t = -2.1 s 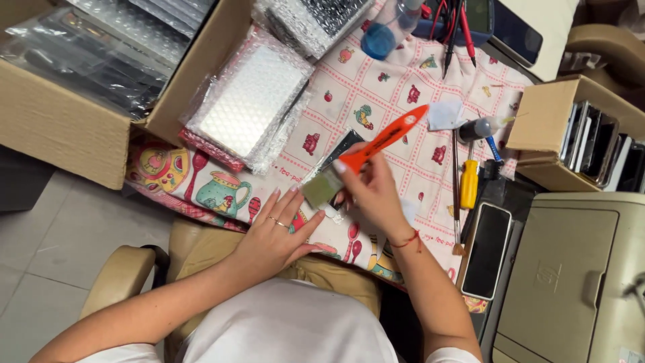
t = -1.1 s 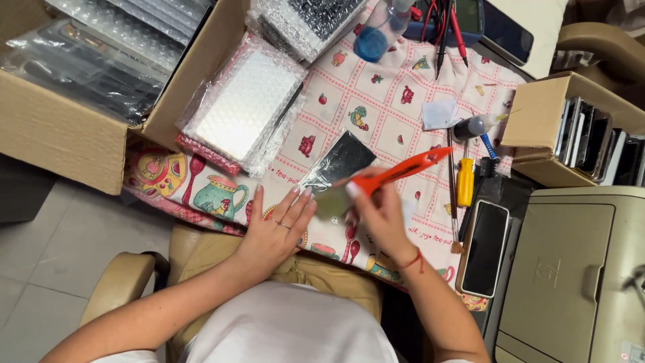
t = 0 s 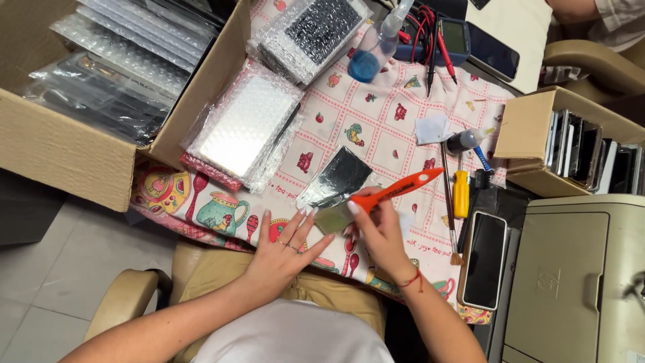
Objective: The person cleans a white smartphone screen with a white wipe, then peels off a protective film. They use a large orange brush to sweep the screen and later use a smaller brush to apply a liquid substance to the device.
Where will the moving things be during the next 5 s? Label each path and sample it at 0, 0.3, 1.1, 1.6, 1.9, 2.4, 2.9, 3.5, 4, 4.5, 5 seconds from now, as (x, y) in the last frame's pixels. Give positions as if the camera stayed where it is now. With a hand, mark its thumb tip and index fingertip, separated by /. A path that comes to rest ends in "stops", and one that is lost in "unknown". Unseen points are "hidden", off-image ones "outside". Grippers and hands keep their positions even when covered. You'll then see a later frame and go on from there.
large orange-handled brush: (377, 200) (378, 210) (418, 156) (384, 183) (422, 145) (376, 180) (383, 166) (380, 145) (366, 138) (329, 171) (319, 162)
left hand: (293, 255)/(330, 235) (317, 254)/(332, 239) (309, 252)/(332, 238) (306, 249)/(333, 238) (298, 248)/(333, 237) (319, 256)/(333, 238) (316, 251)/(333, 237) (304, 242)/(335, 236) (311, 242)/(336, 234) (330, 255)/(335, 234) (328, 258)/(336, 235)
right hand: (357, 205)/(360, 195) (358, 217)/(364, 209) (396, 164)/(403, 159) (362, 192)/(381, 199) (400, 151)/(410, 160) (354, 188)/(368, 191) (360, 173)/(363, 178) (358, 156)/(364, 159) (346, 149)/(359, 156) (313, 189)/(319, 185) (305, 179)/(324, 185)

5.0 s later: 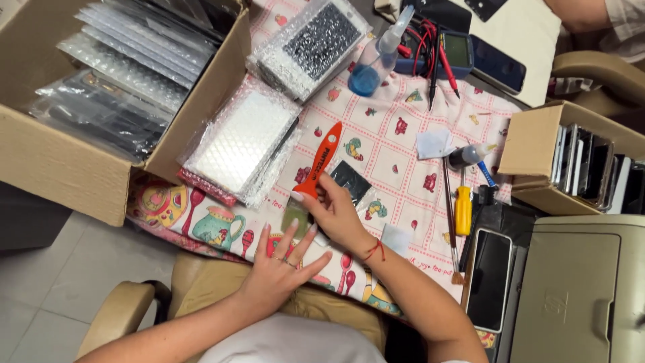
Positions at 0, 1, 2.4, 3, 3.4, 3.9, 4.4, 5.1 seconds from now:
large orange-handled brush: (313, 178) (367, 141) (395, 207) (416, 180) (451, 171) (448, 174) (454, 178) (457, 177)
left hand: (323, 275)/(331, 253) (329, 277)/(329, 254) (322, 269)/(330, 253) (294, 259)/(329, 254) (334, 232)/(349, 206) (361, 226)/(375, 190) (362, 221)/(375, 184) (346, 203)/(348, 179)
right hand: (299, 196)/(319, 202) (347, 148)/(354, 152) (369, 210)/(368, 211) (396, 180)/(398, 177) (427, 168)/(433, 173) (422, 169)/(427, 177) (425, 171)/(431, 179) (426, 172)/(431, 180)

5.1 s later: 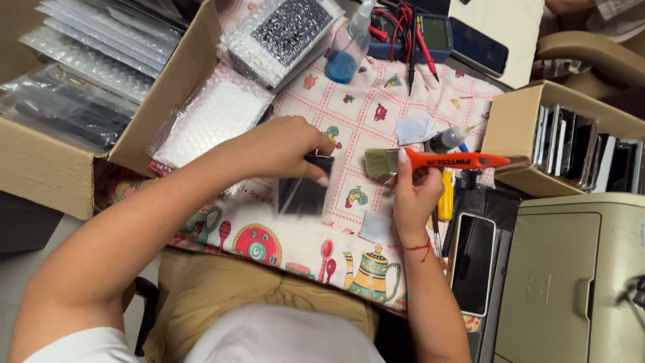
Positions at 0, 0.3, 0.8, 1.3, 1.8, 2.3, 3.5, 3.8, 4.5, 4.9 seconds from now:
large orange-handled brush: (435, 160) (441, 162) (431, 160) (384, 164) (364, 172) (368, 170) (337, 205) (364, 184) (345, 188) (344, 175)
white smartphone screen in clear film: (305, 185) (315, 182) (314, 210) (309, 207) (312, 210) (315, 207) (309, 207) stops
left hand: (322, 190)/(325, 166) (323, 196)/(322, 196) (314, 242)/(334, 230) (336, 267)/(334, 216) (312, 277)/(325, 231) (337, 244)/(337, 213) (304, 280)/(314, 254) (303, 281)/(317, 253) (292, 273)/(292, 244) (294, 266)/(295, 241)
right hand: (404, 156)/(411, 165) (411, 155)/(417, 162) (401, 156)/(407, 164) (368, 170)/(372, 161) (353, 180)/(350, 170) (359, 175)/(359, 172) (316, 221)/(319, 216) (340, 195)/(345, 191) (322, 196)/(328, 196) (322, 186)/(329, 183)

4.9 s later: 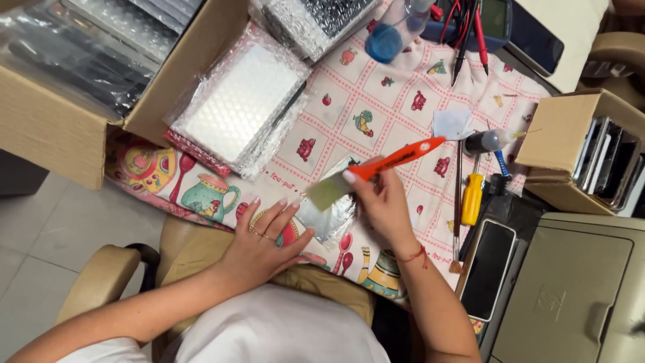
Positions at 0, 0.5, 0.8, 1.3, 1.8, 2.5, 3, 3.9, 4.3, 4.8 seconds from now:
large orange-handled brush: (373, 168) (435, 165) (358, 202) (417, 179) (417, 177) (418, 183) (370, 180) (328, 194) (379, 145) (338, 179)
left hand: (309, 258)/(313, 233) (309, 260)/(315, 238) (310, 267)/(325, 247) (309, 272)/(326, 242) (309, 267)/(323, 236) (307, 260)/(323, 237) (298, 253)/(322, 237) (292, 252)/(323, 236) (294, 246)/(322, 235) (294, 243)/(323, 235)
right hand: (348, 178)/(354, 175) (387, 158)/(396, 160) (336, 209)/(341, 207) (392, 170)/(397, 168) (392, 177)/(394, 179) (390, 185)/(396, 183) (342, 192)/(348, 185) (310, 208)/(311, 203) (356, 150)/(359, 154) (338, 180)/(341, 177)

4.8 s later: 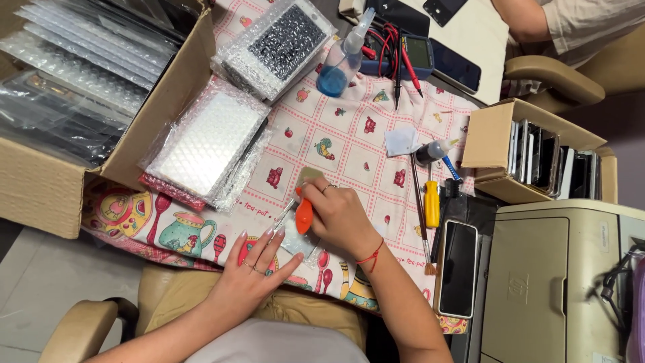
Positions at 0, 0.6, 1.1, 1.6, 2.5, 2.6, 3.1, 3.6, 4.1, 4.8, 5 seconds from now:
large orange-handled brush: (306, 200) (326, 215) (346, 216) (361, 222) (354, 198) (330, 214) (329, 208) (337, 176) (353, 178) (380, 225) (364, 216)
right hand: (306, 201)/(309, 197) (324, 220)/(326, 215) (338, 220)/(342, 217) (346, 231)/(346, 231) (331, 203)/(330, 207) (313, 220)/(317, 225) (310, 211)/(314, 214) (332, 180)/(334, 177) (328, 186)/(331, 186) (349, 223)/(354, 221) (342, 221)/(344, 224)

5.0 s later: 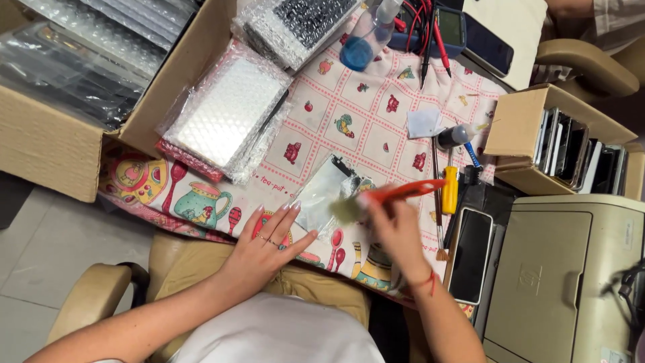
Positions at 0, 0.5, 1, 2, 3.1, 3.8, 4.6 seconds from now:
large orange-handled brush: (384, 197) (384, 171) (378, 162) (424, 174) (380, 166) (424, 165) (396, 160)
left hand: (281, 243)/(312, 232) (281, 243)/(314, 232) (276, 246)/(314, 232) (276, 246)/(314, 233) (289, 245)/(313, 234) (287, 245)/(313, 233) (297, 261)/(305, 242)
right hand: (362, 201)/(362, 204) (362, 181)/(364, 185) (356, 160)/(363, 159) (400, 170)/(399, 174) (353, 165)/(358, 165) (395, 165)/(402, 170) (319, 244)/(310, 195)

